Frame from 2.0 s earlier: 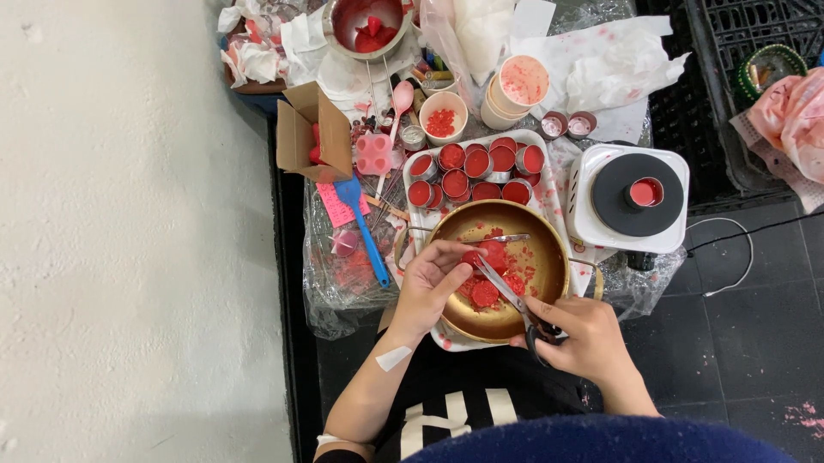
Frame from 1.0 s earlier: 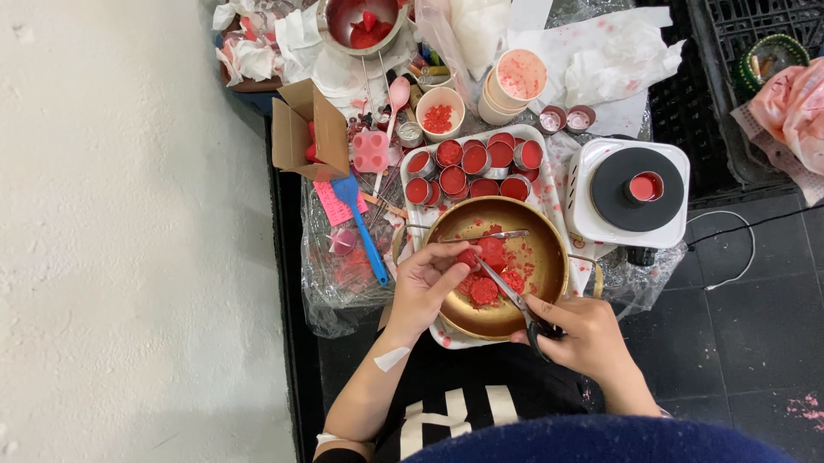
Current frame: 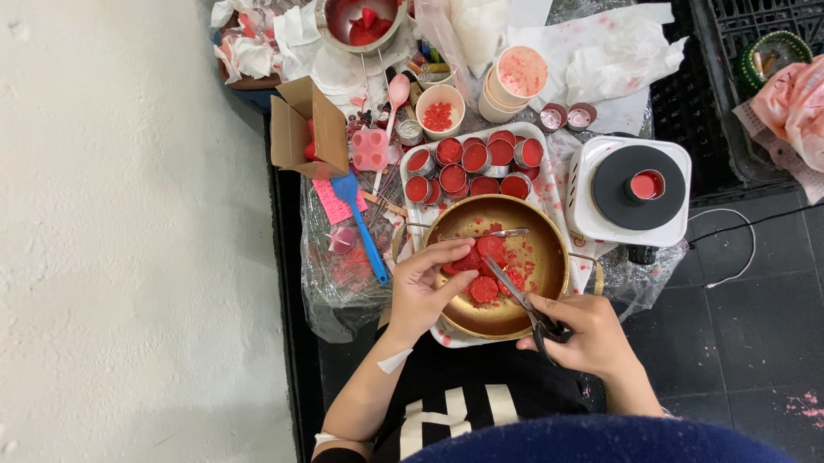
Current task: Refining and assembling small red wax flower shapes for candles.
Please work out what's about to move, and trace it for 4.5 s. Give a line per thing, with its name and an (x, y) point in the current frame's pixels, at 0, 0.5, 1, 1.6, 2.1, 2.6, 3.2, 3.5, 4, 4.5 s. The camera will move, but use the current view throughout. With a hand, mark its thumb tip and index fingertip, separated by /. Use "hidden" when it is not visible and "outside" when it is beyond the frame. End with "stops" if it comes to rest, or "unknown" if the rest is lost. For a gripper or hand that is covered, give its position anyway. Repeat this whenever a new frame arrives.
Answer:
left hand: (473, 279)/(468, 249) (473, 280)/(468, 254) (452, 261)/(464, 241) (463, 270)/(468, 246) (462, 268)/(468, 244) (454, 258)/(470, 244) stops
right hand: (523, 343)/(528, 298) (521, 341)/(522, 297) (524, 338)/(528, 296) (543, 331)/(530, 294) (532, 332)/(532, 295) (536, 324)/(523, 288) stops

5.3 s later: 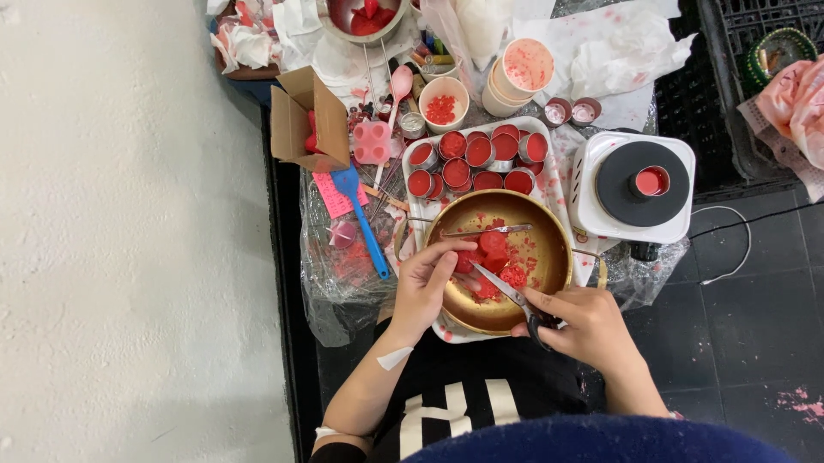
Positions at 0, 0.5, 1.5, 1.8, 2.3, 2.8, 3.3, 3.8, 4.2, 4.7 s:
black-handled scissors: (520, 300) (519, 298) (516, 297) (527, 293) (519, 292) (524, 286) (518, 291) (528, 275) (504, 256) (501, 248)
small red wax flower: (466, 261) (465, 260) (462, 257) (466, 260) (464, 261) (462, 254) (462, 259) (472, 261) (488, 265) (480, 268)
left hand: (453, 255)/(472, 247) (453, 254)/(472, 246) (458, 262)/(466, 241) (466, 268)/(469, 243) (467, 269)/(470, 243) (468, 273)/(459, 240) (469, 276)/(440, 222) (476, 273)/(463, 256) (477, 280)/(480, 256) (469, 279)/(466, 260)
right hand: (522, 329)/(522, 289) (528, 325)/(520, 289) (534, 322)/(520, 287) (527, 318)/(529, 282) (539, 316)/(527, 285) (519, 326)/(530, 282) (523, 321)/(522, 285) (507, 308)/(507, 273) (485, 278)/(487, 253) (487, 277)/(482, 260)

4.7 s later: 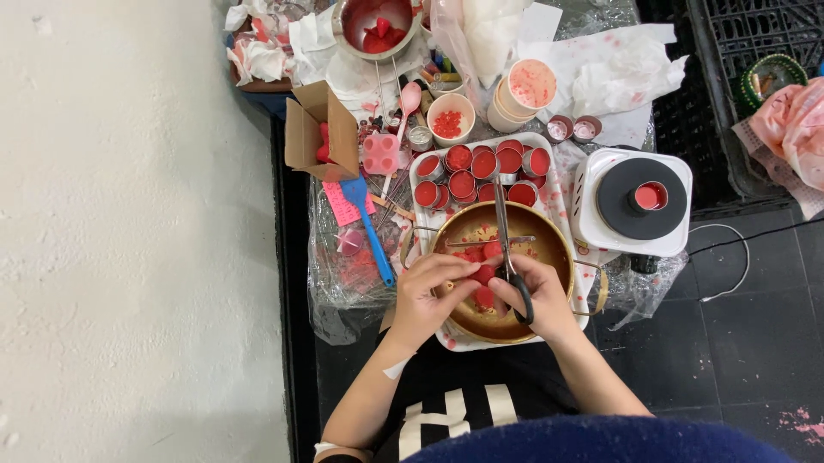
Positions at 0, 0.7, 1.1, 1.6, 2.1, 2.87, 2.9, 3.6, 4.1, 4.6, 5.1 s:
black-handled scissors: (505, 255) (503, 254) (498, 257) (492, 263) (490, 268) (509, 252) (510, 250) (489, 266) (516, 264) (562, 270) (471, 244)
small red wax flower: (484, 274) (486, 275) (483, 278) (484, 278) (487, 275) (374, 200) (365, 193) hidden hidden hidden hidden
left hand: (474, 285)/(472, 265) (477, 291)/(473, 271) (479, 295)/(472, 271) (477, 287)/(478, 269) (469, 283)/(477, 265) (385, 211)/(375, 184) (377, 204)/(366, 175) (343, 165)/(323, 131) (455, 262)/(463, 249) (490, 283)/(469, 280) (387, 248)/(374, 234)
right hand: (491, 283)/(486, 267) (502, 273)/(490, 281) (501, 270)/(494, 294) (501, 267)/(492, 291) (505, 264)/(489, 283) (514, 287)/(513, 236) (522, 287)/(513, 239) (514, 290)/(495, 253) (547, 280)/(522, 249) (583, 294)/(574, 258) (483, 265)/(473, 235)

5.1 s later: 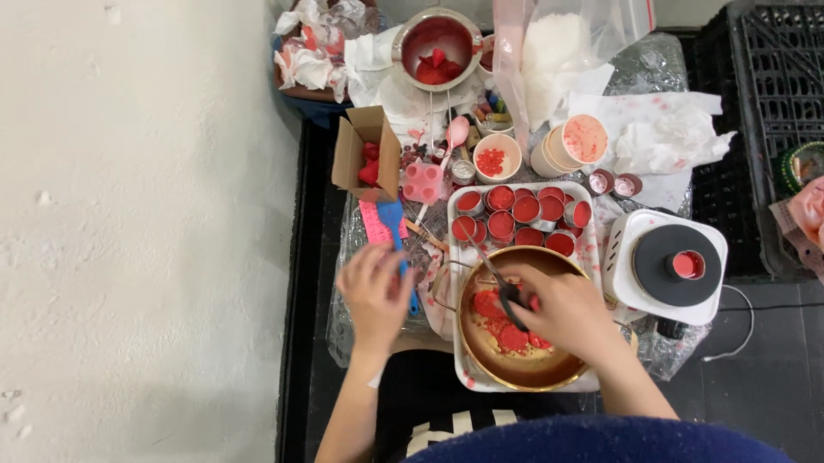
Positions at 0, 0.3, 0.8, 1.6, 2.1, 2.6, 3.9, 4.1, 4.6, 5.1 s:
black-handled scissors: (498, 279) (445, 272) (395, 226) (400, 245) stops
small pink silicone mold with red wax: (379, 264) (379, 265) (359, 262) (429, 270) (487, 276) (495, 276) (516, 288) stops
left hand: (412, 271)/(403, 256) (386, 271)/(372, 252) (345, 265)/(345, 248) (404, 258)/(432, 258) (461, 257)/(487, 260) (469, 255)/(491, 260) (507, 310)/(510, 281) (500, 307)/(503, 290) (499, 302)/(496, 277) (501, 303)/(500, 271)
right hand: (510, 303)/(503, 271) (454, 297)/(447, 259) (398, 260)/(399, 238) (459, 291)/(459, 268) (508, 299)/(508, 277) (516, 297)/(517, 277) (526, 293)/(519, 274) (529, 289)/(520, 266) (514, 307)/(515, 275) (516, 306)/(526, 277)

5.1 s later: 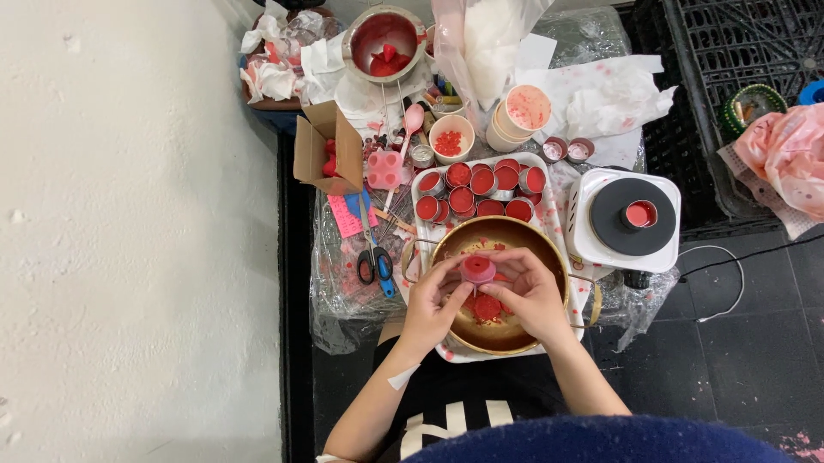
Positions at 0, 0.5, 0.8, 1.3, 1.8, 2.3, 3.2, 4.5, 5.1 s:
left hand: (470, 287)/(467, 257) (466, 286)/(459, 263) (469, 288)/(461, 276) (462, 285)/(460, 269) (461, 285)/(462, 264) (467, 288)/(467, 265) (465, 282)/(466, 263) (477, 296)/(451, 243) (474, 290)/(465, 260)
right hand: (486, 288)/(491, 259) (489, 285)/(492, 262) (496, 278)/(494, 265) (488, 278)/(490, 269) (492, 276)/(496, 271) (488, 286)/(495, 281) (487, 288)/(487, 276) (486, 280)/(479, 258) (490, 276)/(495, 262)

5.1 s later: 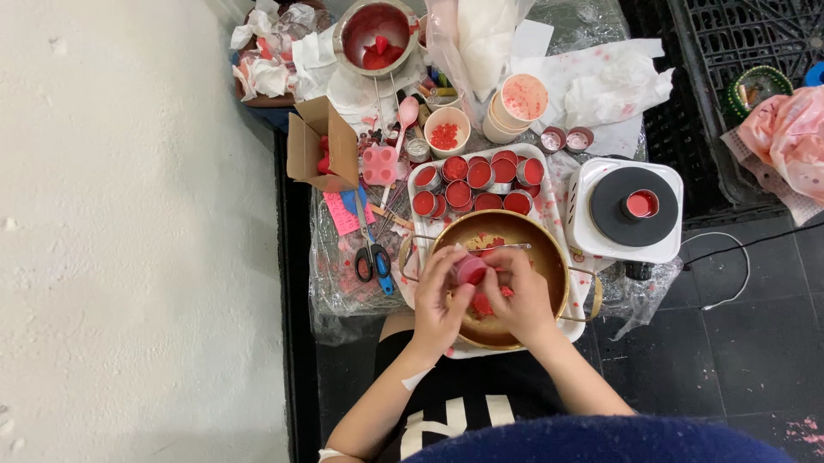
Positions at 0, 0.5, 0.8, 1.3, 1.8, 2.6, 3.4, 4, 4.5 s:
small pink silicone mold with red wax: (469, 269) (474, 277) (477, 284) (470, 283) (481, 276) (481, 274) (473, 274) (463, 273) (462, 272)
left hand: (472, 285)/(461, 255) (480, 297)/(475, 261) (476, 299)/(480, 268) (472, 299)/(471, 244) (481, 299)/(472, 252) (473, 294)/(473, 255) (483, 293)/(468, 241) (453, 288)/(465, 237) (450, 276)/(454, 245)
right hand: (488, 270)/(492, 256) (495, 270)/(497, 261) (496, 276)/(493, 273) (485, 280)/(473, 266) (500, 271)/(493, 269) (501, 271)/(486, 258) (491, 280)/(489, 260) (477, 289)/(486, 271) (478, 299)/(479, 265)

